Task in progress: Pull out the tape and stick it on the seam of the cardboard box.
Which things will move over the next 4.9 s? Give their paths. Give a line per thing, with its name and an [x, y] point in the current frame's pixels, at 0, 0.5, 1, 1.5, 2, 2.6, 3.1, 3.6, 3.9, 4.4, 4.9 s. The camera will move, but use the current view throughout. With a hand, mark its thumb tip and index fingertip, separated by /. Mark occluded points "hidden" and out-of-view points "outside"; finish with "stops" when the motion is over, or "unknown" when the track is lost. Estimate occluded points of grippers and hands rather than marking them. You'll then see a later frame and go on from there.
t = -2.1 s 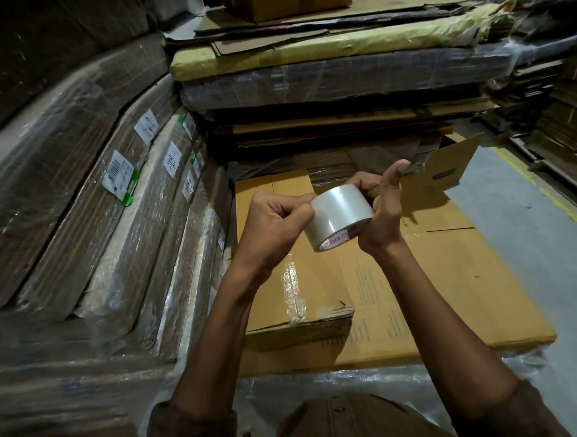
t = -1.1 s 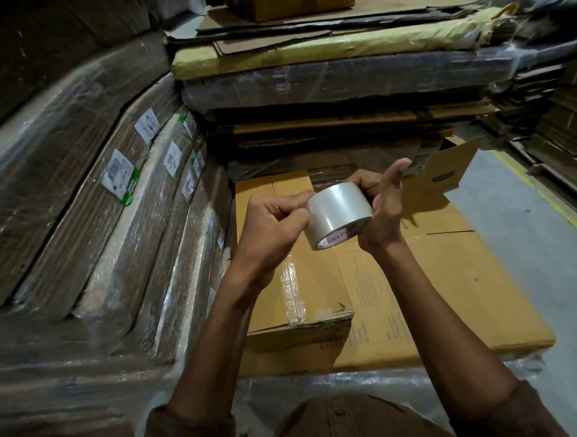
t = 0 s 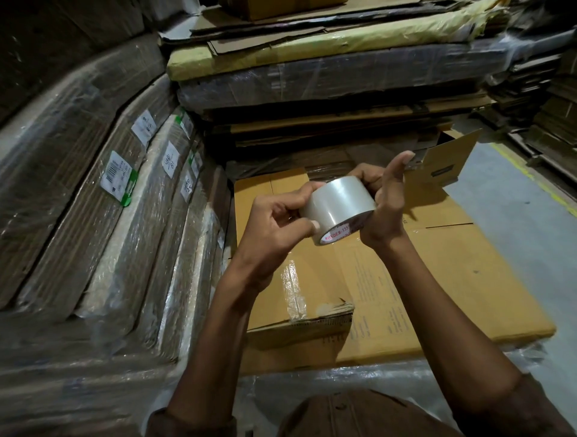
roll of clear tape: [338, 210] [340, 209] [340, 209] [341, 211] [345, 210] [363, 195] [366, 198] [357, 199] [353, 202] [345, 232] [353, 242]
left hand: [316, 224]/[330, 193] [324, 229]/[329, 187] [327, 227]/[325, 185] [328, 222]/[324, 186] [329, 224]/[335, 187] [331, 210]/[328, 196] [330, 211]/[330, 212] [319, 209]/[318, 211] [316, 209]/[317, 213] [330, 225]/[337, 216] [332, 225]/[336, 219]
right hand: [401, 150]/[344, 192] [402, 151]/[344, 193] [405, 152]/[344, 190] [406, 154]/[345, 193] [408, 159]/[348, 194] [436, 159]/[378, 185] [447, 164]/[382, 180] [427, 168]/[367, 188] [419, 171]/[365, 193] [372, 163]/[342, 212] [352, 175]/[332, 220]

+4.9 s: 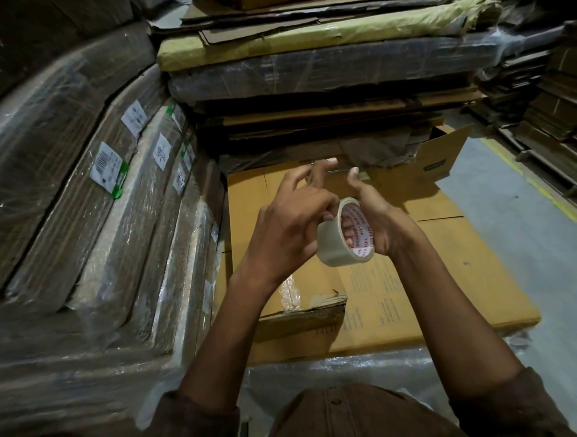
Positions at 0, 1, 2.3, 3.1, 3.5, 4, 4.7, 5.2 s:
roll of clear tape: [345, 232] [292, 203] [316, 207] [333, 227] [353, 258] [365, 290] [367, 302] [398, 297]
left hand: [325, 215]/[329, 209] [249, 192]/[254, 188] [278, 188]/[273, 190] [284, 206]/[283, 205] [291, 240]/[289, 247] [302, 281]/[296, 291] [305, 300]/[299, 309] [341, 256]/[331, 260]
right hand: [345, 166]/[325, 211] [291, 208]/[295, 203] [304, 196]/[338, 213] [314, 226]/[339, 230] [328, 254]/[349, 258] [343, 287]/[356, 290] [342, 294]/[361, 298] [382, 279]/[399, 295]

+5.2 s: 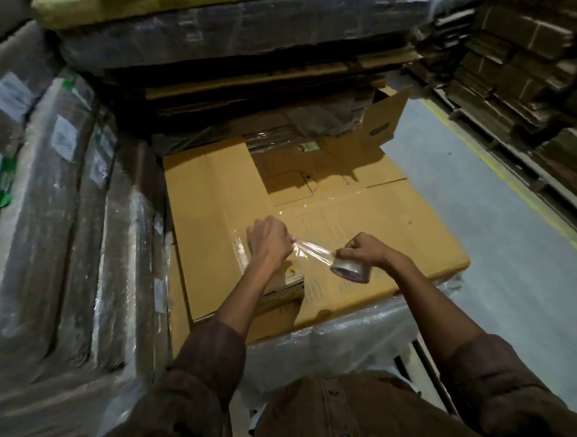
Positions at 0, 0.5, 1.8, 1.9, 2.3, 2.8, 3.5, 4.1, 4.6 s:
roll of clear tape: [351, 268] [383, 315] [379, 340] [378, 342] [373, 343] stops
small metal cutter knife: hidden [386, 263] [386, 263] [386, 263] [386, 263] [381, 262] [378, 318] [372, 315] [371, 319]
left hand: [294, 235]/[284, 241] [362, 267]/[352, 261] [364, 312]/[346, 324] [368, 323]/[360, 338] [366, 332]/[359, 332] [364, 334]/[359, 333] [365, 332]/[365, 341] stops
right hand: [335, 253]/[352, 266] [373, 298]/[381, 311] [382, 330]/[377, 332] [380, 329]/[379, 327] [389, 300]/[396, 299] [384, 272]/[386, 269] [390, 330]/[381, 325] [385, 330]/[378, 324] [386, 328]/[376, 318]

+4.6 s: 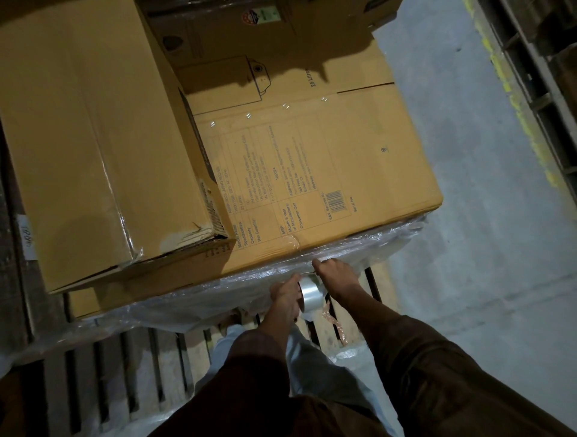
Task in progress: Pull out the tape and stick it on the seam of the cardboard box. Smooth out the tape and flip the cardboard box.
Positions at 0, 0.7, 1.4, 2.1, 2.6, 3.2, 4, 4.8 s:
roll of clear tape: [310, 296] [312, 298] [308, 302] [267, 214] [278, 182] [267, 191] stops
small metal cutter knife: [312, 269] [330, 226] [317, 207] stops
strip of clear tape: hidden hidden [296, 257] [298, 259] [296, 263] [263, 257] [185, 248] [183, 241]
left hand: [303, 277]/[303, 284] [306, 281]/[304, 287] [304, 279]/[303, 288] [282, 207]/[283, 213] [281, 196]/[283, 183] [260, 276]/[264, 259] [165, 257]/[155, 233] [171, 269]/[152, 266]
right hand: [328, 276]/[320, 265] [336, 235]/[338, 231] [300, 275]/[307, 274] [304, 272]/[307, 271] [299, 267]/[302, 268] [285, 269]/[288, 259] [206, 251]/[177, 196] [200, 240]/[191, 211]

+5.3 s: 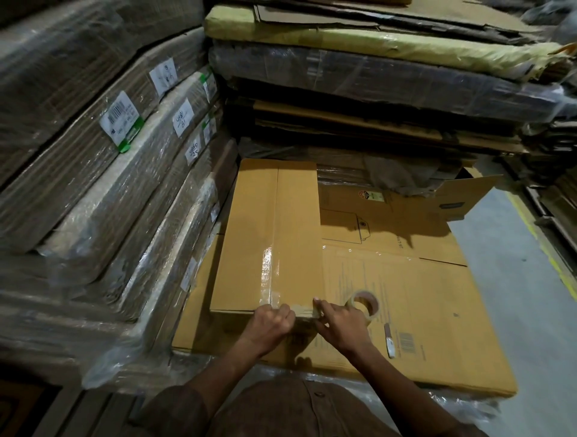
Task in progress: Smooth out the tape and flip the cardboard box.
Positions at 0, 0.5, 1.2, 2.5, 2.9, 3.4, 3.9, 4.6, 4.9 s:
left hand: [275, 330]/[279, 327] [286, 323]/[278, 316] [288, 303]/[283, 288] [290, 323]/[286, 316] [289, 320]/[289, 316] [286, 320]/[288, 321] [298, 318]/[290, 317] [299, 312]/[299, 304] [282, 321]/[290, 311]
right hand: [318, 330]/[319, 307] [315, 317]/[319, 303] [311, 306]/[317, 304] [311, 317]/[311, 313] [323, 323]/[316, 313] [314, 316]/[319, 314] [306, 302]/[322, 296] [313, 303]/[327, 317] [318, 304]/[318, 307]

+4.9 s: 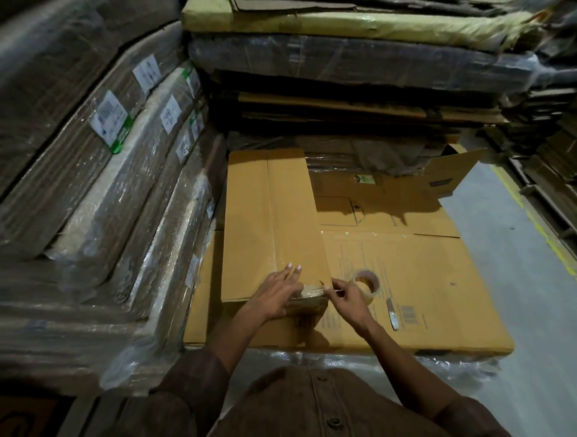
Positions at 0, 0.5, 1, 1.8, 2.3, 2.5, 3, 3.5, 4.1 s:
brown Crompton cardboard box: [273, 229] [273, 229] [273, 229] [273, 229] [282, 223] [290, 223] [286, 222] stops
left hand: [289, 305]/[296, 295] [290, 305]/[298, 294] [294, 296]/[298, 265] [309, 289]/[330, 273] [316, 249]/[318, 220] [296, 258]/[289, 233] [254, 287]/[248, 272] [253, 272]/[251, 270] [294, 264]/[285, 266]
right hand: [323, 285]/[322, 288] [313, 291]/[320, 293] [322, 296]/[321, 293] [342, 309]/[329, 282] [353, 243]/[343, 266] [352, 226]/[348, 248] [318, 259]/[331, 275] [278, 273]/[315, 247] [326, 272]/[344, 266]

